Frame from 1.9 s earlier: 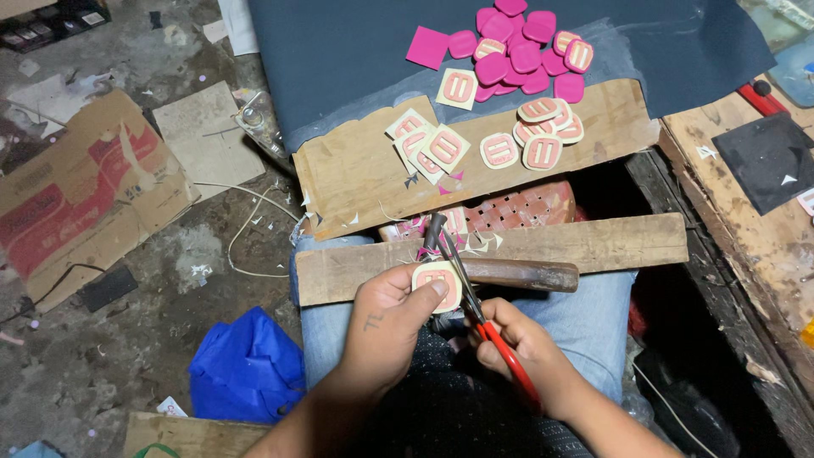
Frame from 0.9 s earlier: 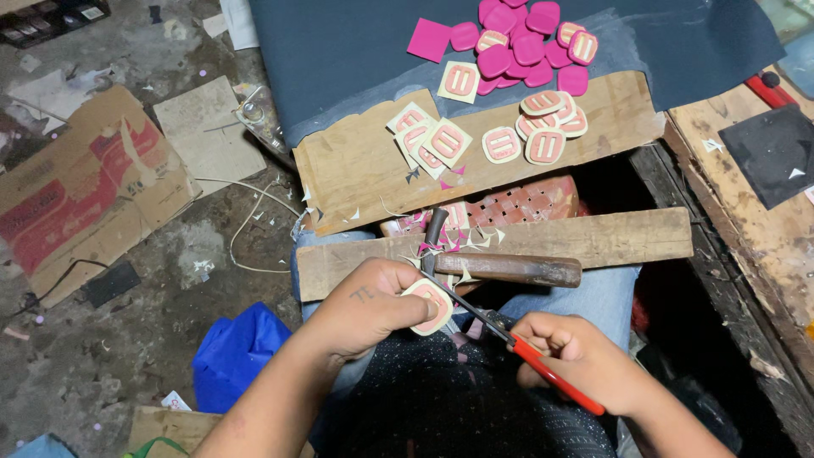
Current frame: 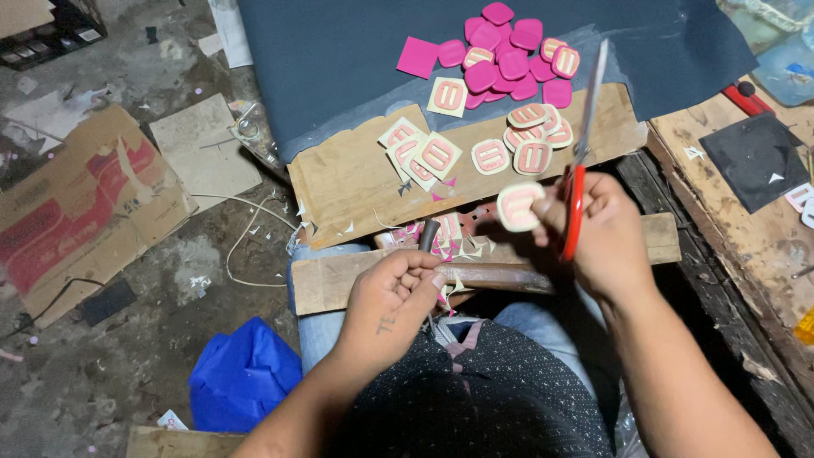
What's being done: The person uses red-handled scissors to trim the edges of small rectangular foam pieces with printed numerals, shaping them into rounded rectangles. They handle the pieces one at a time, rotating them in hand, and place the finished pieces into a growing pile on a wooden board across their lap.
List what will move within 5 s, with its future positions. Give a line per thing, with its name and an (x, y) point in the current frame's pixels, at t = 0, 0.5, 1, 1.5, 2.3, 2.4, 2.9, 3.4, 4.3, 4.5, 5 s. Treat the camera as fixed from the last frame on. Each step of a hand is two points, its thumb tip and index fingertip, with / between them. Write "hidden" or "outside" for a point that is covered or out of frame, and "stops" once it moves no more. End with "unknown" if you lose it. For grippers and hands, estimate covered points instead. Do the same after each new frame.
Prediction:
red-handled scissors: (579, 165) (463, 255) (400, 293) (417, 299) (421, 316) (420, 317) (419, 315) (414, 296) (401, 341) (375, 337) (405, 321)
cream foam piece with pink print: (520, 206) (551, 124) stops
cream foam piece with pink print: (446, 230) (446, 230) hidden hidden hidden hidden (506, 219) (576, 190) (442, 315) (408, 311) (402, 275)
left hand: (441, 281)/(442, 269) (448, 264)/(450, 249) (389, 258)/(406, 266) (426, 267)/(426, 247) (436, 293)/(426, 270) (436, 294)/(426, 271) (434, 290)/(426, 267) (425, 261)/(418, 249) (432, 331)/(430, 335) (403, 327)/(409, 322) (407, 290)/(409, 275)
right hand: (538, 202)/(554, 189) (473, 290)/(484, 254) (447, 239)/(449, 232) (445, 243)/(445, 227) (445, 234)/(446, 225) (452, 228)/(454, 219) (502, 232)/(520, 204) (545, 195)/(578, 167) (476, 290)/(474, 280) (479, 322)/(484, 300) (428, 373)/(432, 320)

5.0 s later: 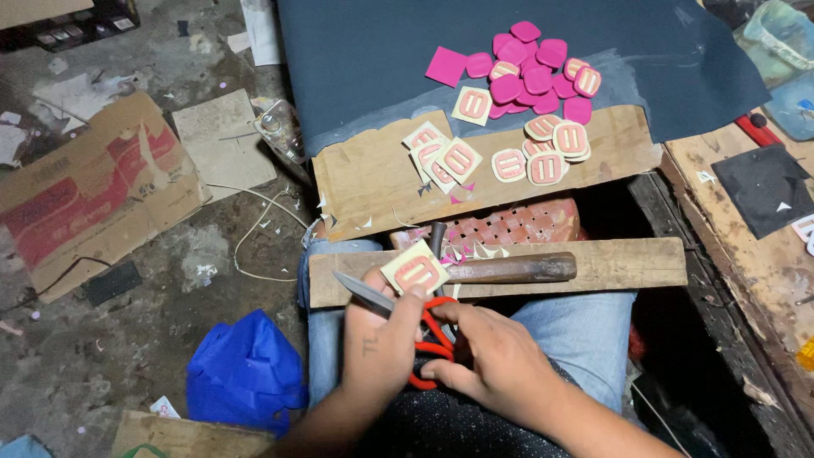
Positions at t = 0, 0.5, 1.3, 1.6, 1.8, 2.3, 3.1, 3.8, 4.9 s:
red-handled scissors: (413, 318) (518, 309) (489, 292) (468, 312) (472, 311) (479, 319) (488, 332) (484, 324) (501, 341)
cream foam piece with pink print: (415, 272) (407, 280) (428, 280) (432, 268) (437, 270) (430, 269) (430, 268) (438, 286) (433, 299)
left hand: (419, 288)/(420, 274) (400, 292)/(406, 276) (428, 283)/(442, 284) (429, 273)/(446, 280) (434, 271)/(449, 277) (431, 270)/(447, 275) (431, 266)/(447, 262) (446, 282)/(459, 279) (442, 300)/(452, 298)
right hand: (432, 371)/(440, 319) (487, 348)/(489, 317) (469, 328)/(468, 306) (461, 341)/(444, 310) (471, 337)/(444, 311) (481, 348)/(463, 345) (483, 367)/(478, 360) (481, 351)/(476, 346) (503, 377)/(512, 370)

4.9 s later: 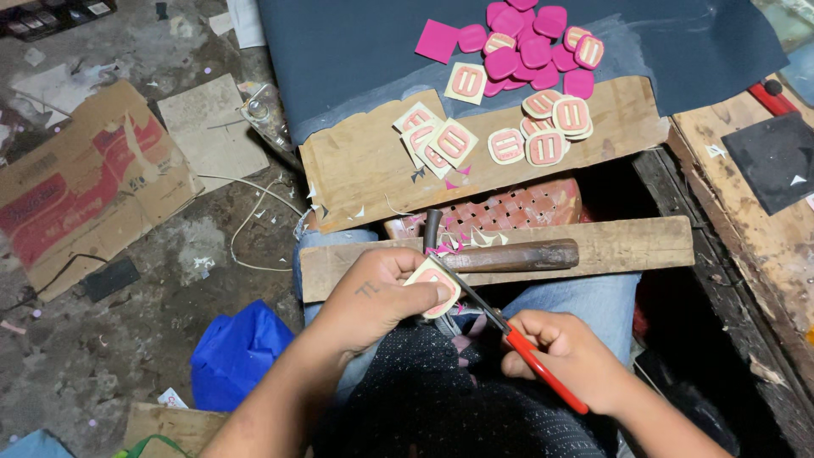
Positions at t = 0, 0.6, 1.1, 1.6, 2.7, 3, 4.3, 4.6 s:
red-handled scissors: (502, 327) (486, 311) (489, 314) (506, 322) (514, 286) (473, 316) (503, 334) (525, 301)
cream foam piece with pink print: (431, 289) (441, 278) (443, 288) (438, 287) (440, 304) (426, 286) (423, 301) (463, 261)
left hand: (441, 290)/(451, 287) (445, 279)/(461, 266) (449, 289)/(464, 283) (440, 292)/(458, 289) (443, 304)/(453, 299) (435, 287)/(445, 273) (440, 309)/(447, 301) (461, 262)/(468, 237)
right hand: (505, 363)/(514, 356) (481, 344)/(477, 334) (484, 348)/(489, 339) (508, 363)/(515, 353) (476, 342)/(484, 316) (467, 356)/(463, 336) (515, 361)/(516, 362) (512, 337)/(507, 328)

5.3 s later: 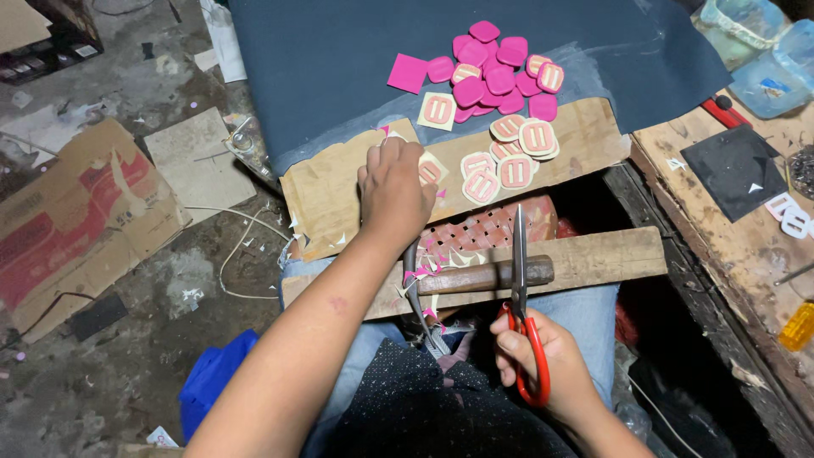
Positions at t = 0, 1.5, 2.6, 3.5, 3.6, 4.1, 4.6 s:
red-handled scissors: (519, 305) (483, 332) (474, 325) (489, 343) (492, 347) (484, 339) (482, 339)
cream foam piece with pink print: (421, 165) (419, 294) (429, 296) (421, 311) (419, 312) (416, 298) (419, 308)
left hand: (434, 185)/(421, 156) (424, 299)/(443, 291) (437, 294)/(451, 288) (430, 316)/(446, 313) (430, 321)/(448, 318) (428, 301)/(440, 291) (433, 306)/(448, 301)
right hand: (505, 336)/(495, 333) (484, 366)/(480, 362) (468, 357)/(463, 343) (492, 383)/(492, 374) (497, 388)/(499, 377) (484, 380)/(486, 367) (480, 376)/(481, 369)

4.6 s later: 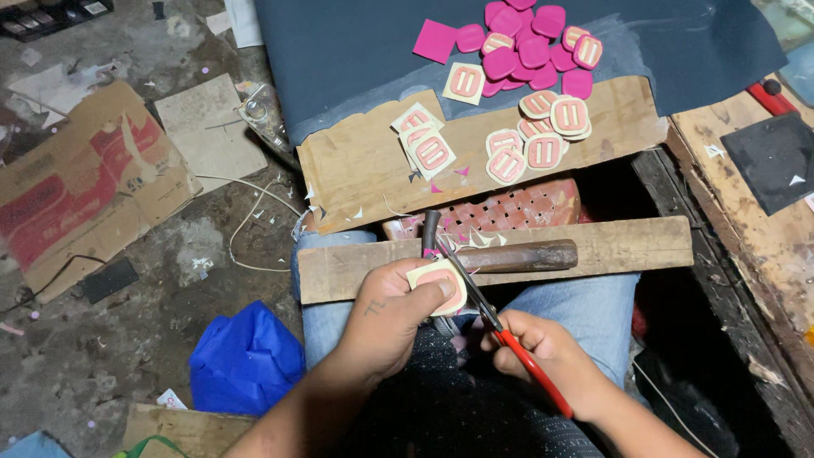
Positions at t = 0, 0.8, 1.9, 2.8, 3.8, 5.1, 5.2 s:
red-handled scissors: (493, 322) (494, 328) (489, 319) (508, 334) (529, 308) (507, 255) (508, 252)
cream foam piece with pink print: (438, 286) (434, 292) (440, 285) (434, 303) (459, 250) (507, 157) (507, 157)
bunch of cream and pink foam trimmings: (462, 242) (462, 242) (462, 242) (462, 242) hidden (421, 225) (365, 211)
left hand: (448, 286)/(463, 282) (443, 296)/(458, 292) (449, 285)/(459, 275) (443, 315)/(461, 314) (459, 253)/(458, 231) (396, 222)/(398, 217) (325, 216)/(329, 202)
right hand: (490, 358)/(491, 351) (495, 368)/(497, 355) (482, 352)/(482, 343) (515, 371)/(516, 363) (531, 334)/(500, 328) (524, 284)/(538, 258) (526, 285)/(537, 255)

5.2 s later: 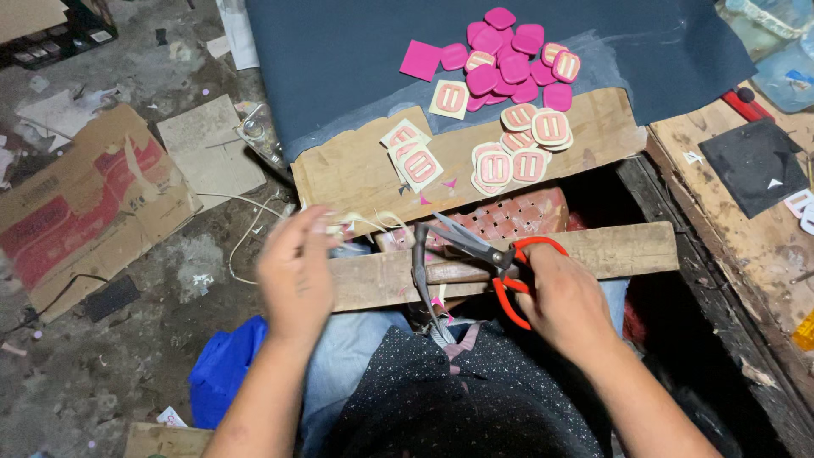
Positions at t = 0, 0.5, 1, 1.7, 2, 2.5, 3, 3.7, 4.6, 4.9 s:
red-handled scissors: (500, 261) (560, 265) (579, 267) (558, 268) (559, 273) (555, 261) (555, 268) (546, 284) (487, 300) (492, 305)
cream foam piece with pink print: (420, 167) (420, 167) (420, 167) (420, 167) (422, 168) (409, 174) (467, 284) (481, 361) (449, 265) (449, 268)
wooden-handled hammer: (473, 271) (516, 261) (537, 253) (522, 266) (526, 252) (530, 251) (540, 256) stops
left hand: (318, 230)/(323, 216) (372, 279)/(362, 254) (402, 297)/(405, 259) (399, 200)/(389, 169) (424, 191)/(414, 154) (413, 185)/(402, 155) (454, 309)/(459, 293) (472, 370)/(472, 356) (455, 270)/(451, 250) (452, 271)/(449, 247)
right hand: (519, 293)/(529, 263) (554, 294)/(582, 270) (563, 296)/(594, 278) (561, 298)/(582, 275) (540, 302)/(571, 284) (533, 292)/(559, 270) (509, 299)/(523, 260) (500, 318)/(514, 291) (474, 328)/(473, 317) (483, 331)/(475, 325)

